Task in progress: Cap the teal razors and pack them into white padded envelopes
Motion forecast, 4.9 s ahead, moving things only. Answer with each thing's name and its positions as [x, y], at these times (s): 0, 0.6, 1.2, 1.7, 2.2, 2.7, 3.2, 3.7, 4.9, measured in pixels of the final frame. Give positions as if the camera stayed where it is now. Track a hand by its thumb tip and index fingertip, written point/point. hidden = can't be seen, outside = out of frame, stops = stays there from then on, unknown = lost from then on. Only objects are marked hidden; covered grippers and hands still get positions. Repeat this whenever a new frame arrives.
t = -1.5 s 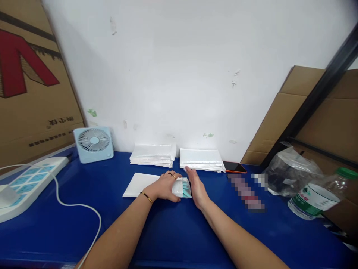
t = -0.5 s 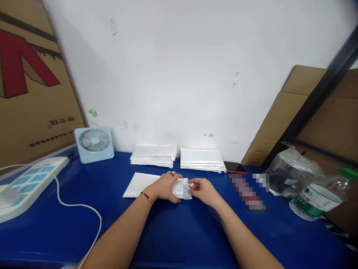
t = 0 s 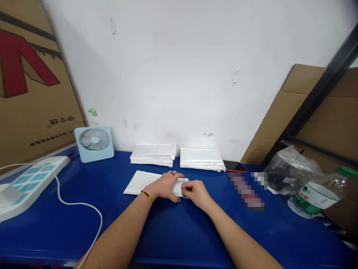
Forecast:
white padded envelope: [151, 184] [151, 183] [170, 191] [173, 190] [169, 190] [164, 175] [153, 148] [150, 149] [156, 150]
white padded envelope: [201, 154] [201, 154] [201, 154] [201, 154] [201, 154] [201, 154] [201, 154] [201, 154] [185, 187]
left hand: [180, 203]/[186, 178] [180, 205]/[185, 177] [195, 195]/[195, 179] [195, 203]/[201, 186] [186, 198]/[193, 188] [162, 170]/[169, 163] [156, 163]/[151, 151] [154, 163]/[148, 150] [182, 200]/[183, 178]
right hand: [186, 191]/[183, 191] [189, 182]/[191, 183] [197, 177]/[197, 181] [204, 185]/[205, 187] [202, 196]/[193, 183] [184, 177]/[184, 179] [167, 146]/[170, 145] [156, 157]/[160, 148] [199, 184]/[193, 178]

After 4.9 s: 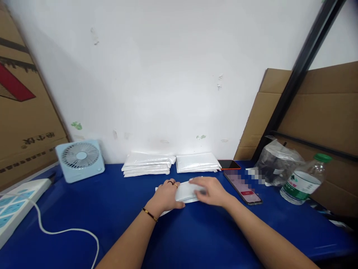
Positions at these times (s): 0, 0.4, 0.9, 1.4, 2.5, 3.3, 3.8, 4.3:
white padded envelope: [185, 193] [187, 191] [188, 197] [189, 184] [180, 184] [134, 176] [136, 191] [131, 192]
bundle of teal razors: hidden hidden hidden hidden [208, 197] [194, 205] [205, 213] [205, 213]
left hand: [183, 207]/[182, 184] [176, 200]/[182, 188] [174, 214]/[183, 185] [175, 191]/[183, 159] [161, 180]/[172, 153] [103, 178]/[115, 146] [146, 195]/[146, 173] [185, 202]/[182, 199]
right hand: [199, 188]/[192, 183] [213, 170]/[207, 170] [206, 180]/[204, 174] [203, 180]/[201, 176] [199, 211]/[191, 176] [195, 206]/[189, 193] [208, 182]/[202, 178] [207, 194]/[204, 193]

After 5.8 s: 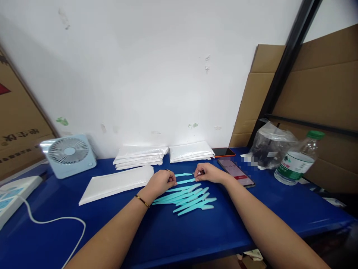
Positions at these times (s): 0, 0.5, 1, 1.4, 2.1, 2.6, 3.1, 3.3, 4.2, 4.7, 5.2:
teal razor: [185, 182] [185, 182] [183, 177] [182, 177] [184, 173] hidden hidden hidden hidden hidden hidden
teal razor: [183, 188] [184, 188] [183, 187] [183, 187] [181, 179] [184, 177] [184, 177] hidden hidden hidden hidden
teal razor: hidden hidden hidden hidden [174, 194] [181, 192] [179, 191] [180, 189] [183, 185] [182, 181] hidden
left hand: [178, 184]/[175, 184] [180, 187]/[175, 187] [173, 178]/[171, 180] [174, 177]/[172, 179] [172, 181]/[170, 182] [179, 192]/[175, 193] [176, 189]/[172, 188] [177, 189]/[174, 191] [179, 185]/[176, 187] [176, 181]/[174, 182] [184, 194]/[179, 195]
right hand: [197, 180]/[197, 178] [195, 191]/[194, 186] [195, 176]/[197, 174] [195, 174]/[196, 173] [197, 178]/[199, 176] [198, 191]/[198, 188] [193, 182]/[194, 180] [188, 191]/[189, 188] [193, 190]/[194, 188] [196, 177]/[196, 178] [203, 193]/[202, 189]

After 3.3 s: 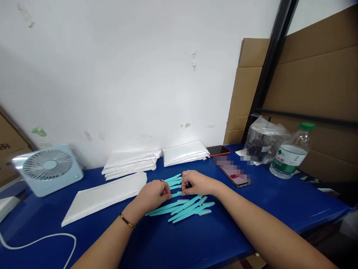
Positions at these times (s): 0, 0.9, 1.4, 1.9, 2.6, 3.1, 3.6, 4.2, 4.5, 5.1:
teal razor: [175, 195] [177, 191] [176, 186] hidden hidden hidden hidden hidden hidden hidden
teal razor: hidden [182, 204] [182, 204] [184, 199] [173, 194] [173, 194] hidden hidden hidden hidden
teal razor: hidden [171, 207] [171, 207] [171, 207] [174, 203] [171, 183] hidden hidden hidden hidden
teal razor: [188, 209] [188, 209] [188, 209] [188, 209] [188, 209] [188, 209] [186, 202] hidden hidden hidden
teal razor: hidden hidden [192, 213] [192, 213] [192, 213] [192, 213] [192, 213] [191, 214] [183, 207] [173, 189]
left hand: [171, 196]/[168, 199] [173, 192]/[169, 194] [169, 187]/[167, 188] [178, 201]/[174, 202] [169, 207]/[166, 205] [168, 191]/[164, 192] [181, 208]/[175, 207] [180, 212]/[178, 206] [174, 208]/[170, 207] [165, 191]/[161, 193]
right hand: [183, 197]/[184, 193] [188, 196]/[189, 193] [190, 181]/[190, 182] [198, 198]/[198, 194] [192, 195]/[192, 192] [193, 184]/[194, 184] [201, 203]/[200, 198] [204, 198]/[202, 191] [209, 208]/[204, 200] [189, 183]/[192, 185]

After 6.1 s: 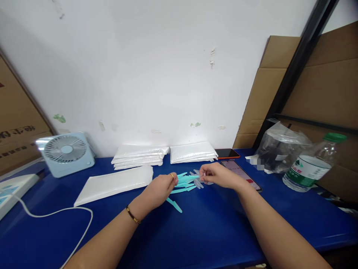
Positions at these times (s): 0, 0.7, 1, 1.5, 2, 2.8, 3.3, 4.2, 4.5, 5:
teal razor: [187, 178] [181, 167] [182, 171] hidden hidden hidden hidden hidden hidden hidden
teal razor: [173, 204] [173, 204] [173, 204] [173, 204] [186, 204] [185, 205] [185, 207] [199, 222] stops
teal razor: hidden hidden hidden [187, 196] [182, 191] [182, 191] [182, 191] [184, 197] [183, 200] [180, 197]
left hand: [178, 179]/[176, 187] [172, 171]/[172, 176] [173, 173]/[173, 179] [182, 199]/[180, 202] [169, 202]/[168, 201] [176, 186]/[171, 189] [174, 186]/[170, 189] [181, 196]/[177, 200] [180, 198]/[176, 195] [179, 203]/[175, 197]
right hand: [201, 179]/[202, 179] [201, 162]/[199, 165] [198, 164]/[198, 168] [200, 193]/[202, 195] [204, 186]/[203, 186] [200, 179]/[199, 184] [194, 180]/[196, 186] [205, 179]/[204, 179] [214, 187]/[213, 186] [213, 193]/[212, 193]

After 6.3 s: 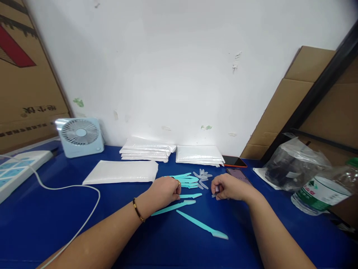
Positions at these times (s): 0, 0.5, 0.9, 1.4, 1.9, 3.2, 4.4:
teal razor: hidden hidden hidden [186, 180] [186, 180] [188, 204] [188, 204]
clear plastic razor cap: [214, 195] [205, 194] [201, 199] stops
left hand: [178, 198]/[177, 198] [179, 198]/[178, 198] [180, 199]/[180, 199] [177, 185]/[177, 185] [176, 181]/[177, 185] [176, 186]/[174, 185] [181, 174]/[178, 184]
right hand: [220, 200]/[215, 194] [206, 196]/[205, 195] [201, 202]/[200, 200] [206, 186]/[205, 186] [208, 184]/[208, 185] [200, 185]/[202, 185] [204, 178]/[201, 181]

